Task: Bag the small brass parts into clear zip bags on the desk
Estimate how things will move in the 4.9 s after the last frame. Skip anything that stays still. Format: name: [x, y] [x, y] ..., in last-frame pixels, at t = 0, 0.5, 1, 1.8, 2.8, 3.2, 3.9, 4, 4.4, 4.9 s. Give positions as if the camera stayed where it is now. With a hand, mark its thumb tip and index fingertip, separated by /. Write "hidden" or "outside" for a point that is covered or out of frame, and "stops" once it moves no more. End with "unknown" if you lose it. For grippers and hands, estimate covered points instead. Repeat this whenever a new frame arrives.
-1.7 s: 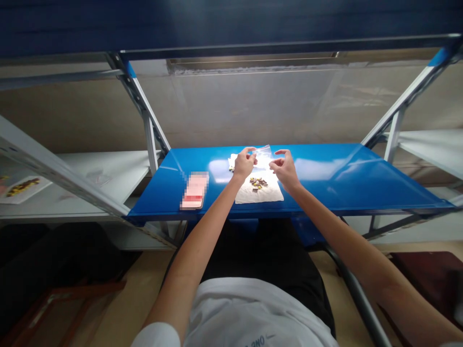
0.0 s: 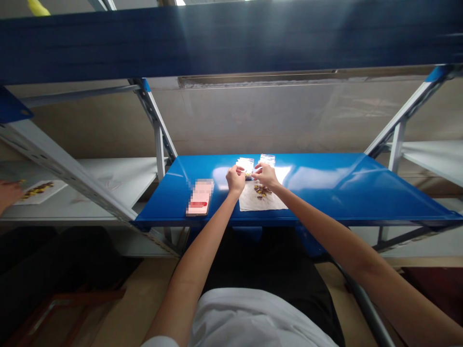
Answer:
clear zip bag: [246, 168] [244, 167] [244, 168] [250, 183] [256, 192] [259, 194] [261, 192] [263, 192] [255, 192] [259, 191]
left hand: [242, 173]/[244, 170] [240, 170]/[239, 166] [240, 174]/[243, 172] [253, 182]/[250, 172] [266, 188]/[261, 195] [266, 187]/[262, 192] [257, 188]/[256, 192] [258, 190]/[256, 194] [257, 189]/[253, 183] [256, 187]/[252, 180]
right hand: [251, 175]/[254, 170] [251, 174]/[251, 169] [250, 172]/[252, 166] [254, 191]/[254, 186] [259, 193]/[259, 194] [257, 196]/[260, 197] [262, 185]/[268, 190] [267, 184]/[269, 188] [254, 192]/[257, 195] [268, 189]/[263, 188]

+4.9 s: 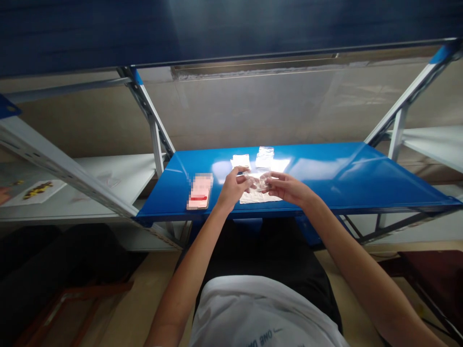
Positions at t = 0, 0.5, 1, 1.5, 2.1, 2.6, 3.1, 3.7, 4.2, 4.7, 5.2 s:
clear zip bag: [257, 182] [259, 173] [264, 173] [261, 176] [263, 175] [264, 172] [271, 155] [268, 152] stops
left hand: [255, 179]/[250, 173] [253, 173]/[247, 169] [253, 182]/[254, 174] [256, 186]/[256, 180] [255, 185]/[255, 178] [265, 174]/[262, 171] [261, 154]/[261, 151] [264, 155]/[265, 148] [260, 158]/[264, 154] [244, 158]/[239, 154] [237, 163]/[235, 164]
right hand: [267, 180]/[262, 180] [267, 168]/[269, 170] [266, 168]/[266, 173] [262, 175]/[261, 172] [268, 170]/[265, 169] [273, 170]/[282, 168] [276, 162]/[276, 161] [270, 157]/[269, 155] [273, 157]/[270, 154] [267, 158]/[263, 157] [249, 166]/[246, 162]

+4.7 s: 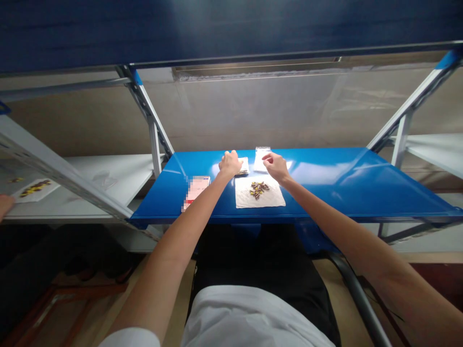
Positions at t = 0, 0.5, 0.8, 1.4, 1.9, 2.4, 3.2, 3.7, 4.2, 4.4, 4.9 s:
clear zip bag: [241, 166] [238, 164] [238, 160] [242, 188] [243, 189] [250, 190] [250, 193] [250, 191] [247, 192] [250, 187] [253, 192]
left hand: [243, 161]/[238, 157] [235, 166]/[233, 168] [233, 162]/[234, 165] [236, 183]/[234, 181] [245, 184]/[243, 179] [256, 190]/[256, 183] [248, 189]/[253, 187] [244, 188]/[251, 191] [242, 187]/[247, 183] [238, 181]/[237, 175] [247, 187]/[247, 181]
right hand: [266, 162]/[262, 160] [248, 169]/[244, 165] [246, 166]/[249, 158] [249, 183]/[252, 175] [255, 182]/[259, 188] [254, 179]/[256, 187] [250, 189]/[252, 193] [255, 189]/[257, 194] [251, 195]/[257, 200] [262, 178]/[266, 178] [260, 186]/[263, 187]

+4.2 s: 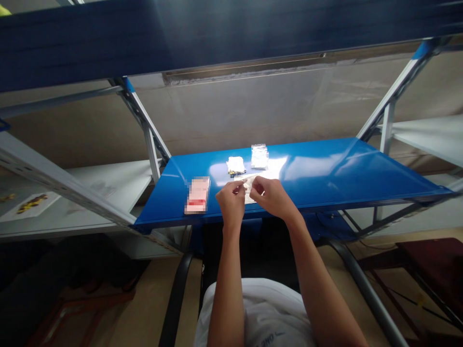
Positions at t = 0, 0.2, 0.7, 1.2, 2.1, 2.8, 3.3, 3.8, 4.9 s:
clear zip bag: [248, 187] [250, 181] [253, 186] [255, 177] [254, 177] [265, 162] [262, 165] [270, 154] [261, 158]
left hand: [242, 184]/[246, 180] [238, 178]/[237, 173] [247, 184]/[246, 178] [249, 178]/[249, 169] [250, 183]/[245, 178] [243, 175]/[245, 176] [254, 166]/[255, 163] [259, 146]/[255, 143] [262, 156]/[257, 152]
right hand: [252, 190]/[257, 195] [260, 174]/[264, 173] [259, 181]/[262, 182] [260, 170]/[260, 172] [253, 173]/[252, 171] [264, 163]/[271, 162] [269, 167]/[276, 162] [278, 153]/[280, 151] [268, 162]/[265, 158]

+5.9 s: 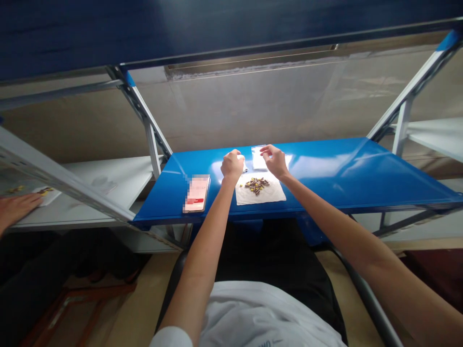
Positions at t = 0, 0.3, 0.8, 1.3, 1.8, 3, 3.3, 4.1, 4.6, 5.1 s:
clear zip bag: [240, 164] [236, 165] [234, 165] [244, 171] [253, 183] [255, 190] [261, 186] [261, 191] [264, 192] [260, 190]
left hand: [244, 159]/[241, 155] [236, 168]/[232, 163] [233, 165]/[228, 158] [247, 168]/[247, 161] [248, 182]/[251, 178] [248, 182]/[240, 183] [254, 178]/[250, 178] [264, 182]/[268, 181] [265, 186]/[270, 184] [253, 186]/[262, 180]
right hand: [265, 155]/[259, 153] [245, 167]/[239, 164] [247, 166]/[242, 163] [253, 160]/[252, 154] [264, 175]/[265, 176] [272, 189]/[273, 190] [273, 181]/[273, 185] [264, 180]/[268, 185] [262, 183]/[265, 188] [266, 186]/[268, 191]

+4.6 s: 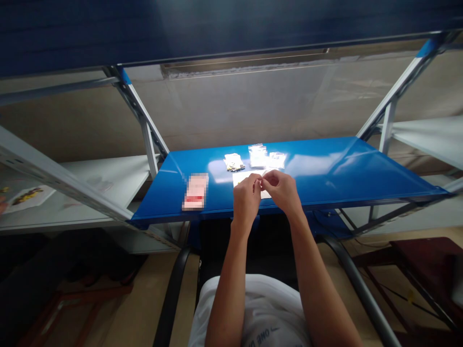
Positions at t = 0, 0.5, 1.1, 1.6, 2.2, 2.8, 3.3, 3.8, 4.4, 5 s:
clear zip bag: [262, 186] [258, 184] [263, 180] [260, 183] [265, 183] [264, 178] [264, 179] [266, 176] [268, 173] [291, 152]
left hand: [262, 181]/[267, 180] [251, 182]/[259, 176] [256, 182]/[256, 175] [260, 182]/[258, 175] [256, 183]/[254, 177] [265, 186]/[260, 179] [263, 187]/[261, 185] [263, 187]/[261, 185] [263, 186]/[260, 182] [271, 174]/[270, 173]
right hand: [259, 179]/[262, 183] [263, 182]/[265, 187] [272, 173]/[277, 167] [268, 184]/[265, 181] [272, 177]/[275, 178] [271, 172]/[270, 178] [267, 176]/[265, 175] [270, 174]/[272, 171] [272, 168]/[273, 168] [293, 160]/[303, 157]

